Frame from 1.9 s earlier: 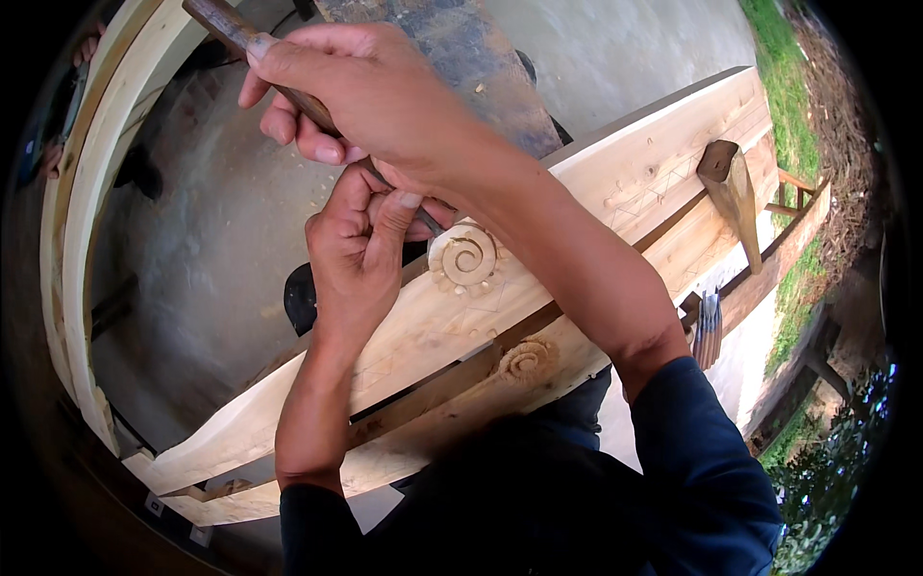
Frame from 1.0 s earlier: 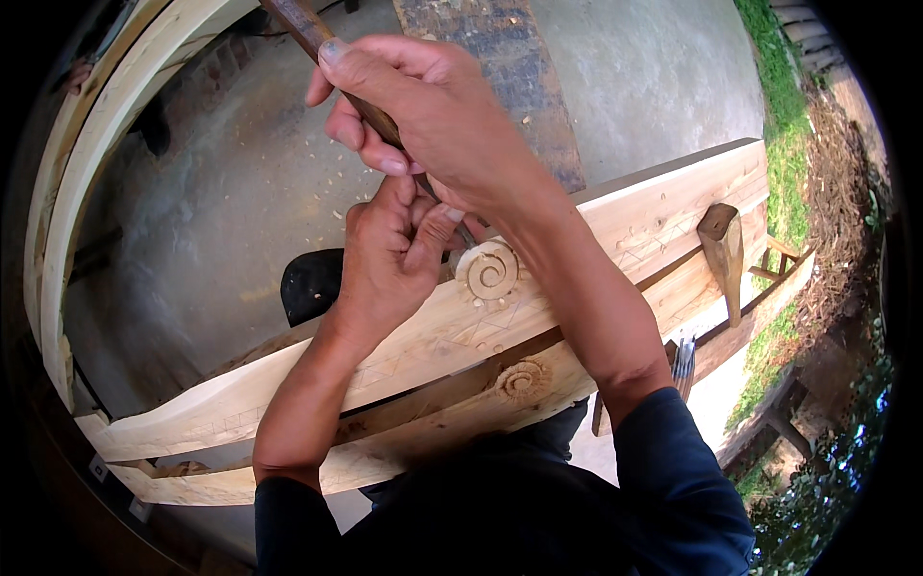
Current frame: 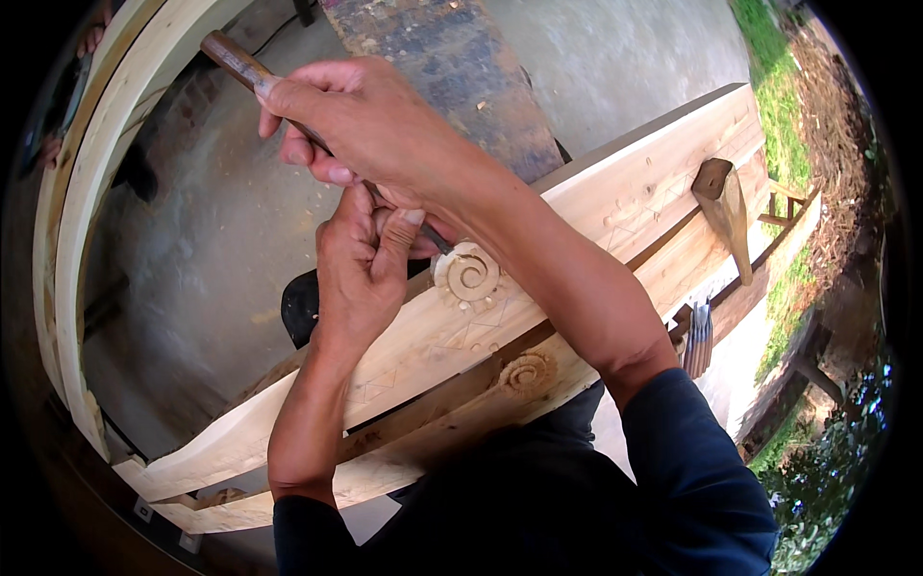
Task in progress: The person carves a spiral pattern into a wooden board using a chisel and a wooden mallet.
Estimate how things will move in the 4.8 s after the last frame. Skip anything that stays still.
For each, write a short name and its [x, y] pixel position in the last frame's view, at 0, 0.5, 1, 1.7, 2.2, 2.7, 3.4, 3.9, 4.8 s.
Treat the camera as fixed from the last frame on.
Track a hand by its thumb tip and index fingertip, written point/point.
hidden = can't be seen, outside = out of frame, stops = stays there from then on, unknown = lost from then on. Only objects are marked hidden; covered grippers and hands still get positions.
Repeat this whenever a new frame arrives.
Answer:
wooden-handled carving chisel: [323, 143] [349, 125] [353, 118] [351, 130] [387, 100] [374, 112] [366, 115] [358, 125] [361, 129]
left hand: [419, 199]/[413, 189] [429, 198]/[430, 195] [430, 195]/[430, 192] [428, 198]/[428, 190] [428, 203]/[430, 201] [429, 201]/[431, 201] [429, 201]/[434, 195] [429, 204]/[432, 198] [431, 210]/[435, 205]
right hand: [268, 100]/[275, 140] [298, 62]/[293, 110] [305, 47]/[293, 99] [303, 67]/[308, 113] [354, 23]/[333, 79] [335, 35]/[323, 87] [325, 40]/[319, 92] [310, 49]/[323, 105] [322, 65]/[320, 115]

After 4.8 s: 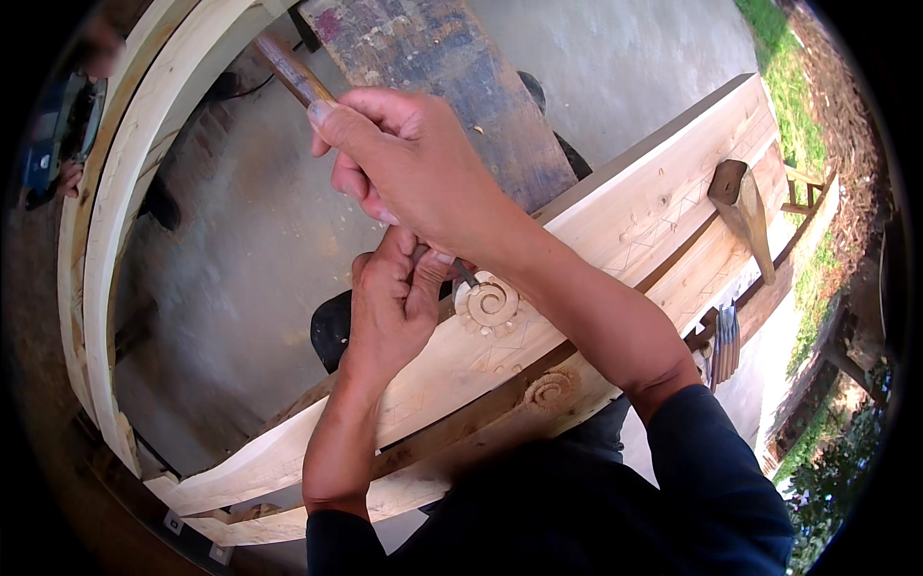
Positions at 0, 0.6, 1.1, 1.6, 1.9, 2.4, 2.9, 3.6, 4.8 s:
wooden-handled carving chisel: [371, 170] [404, 152] [391, 166] [397, 161] [368, 196] [360, 189] [361, 186] [419, 132] [398, 156]
left hand: [447, 243]/[452, 236] [458, 249]/[465, 247] [455, 250]/[459, 254] [454, 250]/[460, 255] [445, 257]/[443, 236] [442, 244]/[443, 232] [445, 246]/[448, 228] [438, 242]/[452, 240] [453, 245]/[460, 241]
right hand: [322, 113]/[328, 161] [356, 54]/[333, 116] [335, 74]/[323, 136] [338, 70]/[322, 135] [285, 123]/[299, 181] [283, 128]/[302, 176] [295, 134]/[317, 179] [387, 29]/[350, 91] [366, 69]/[347, 122]

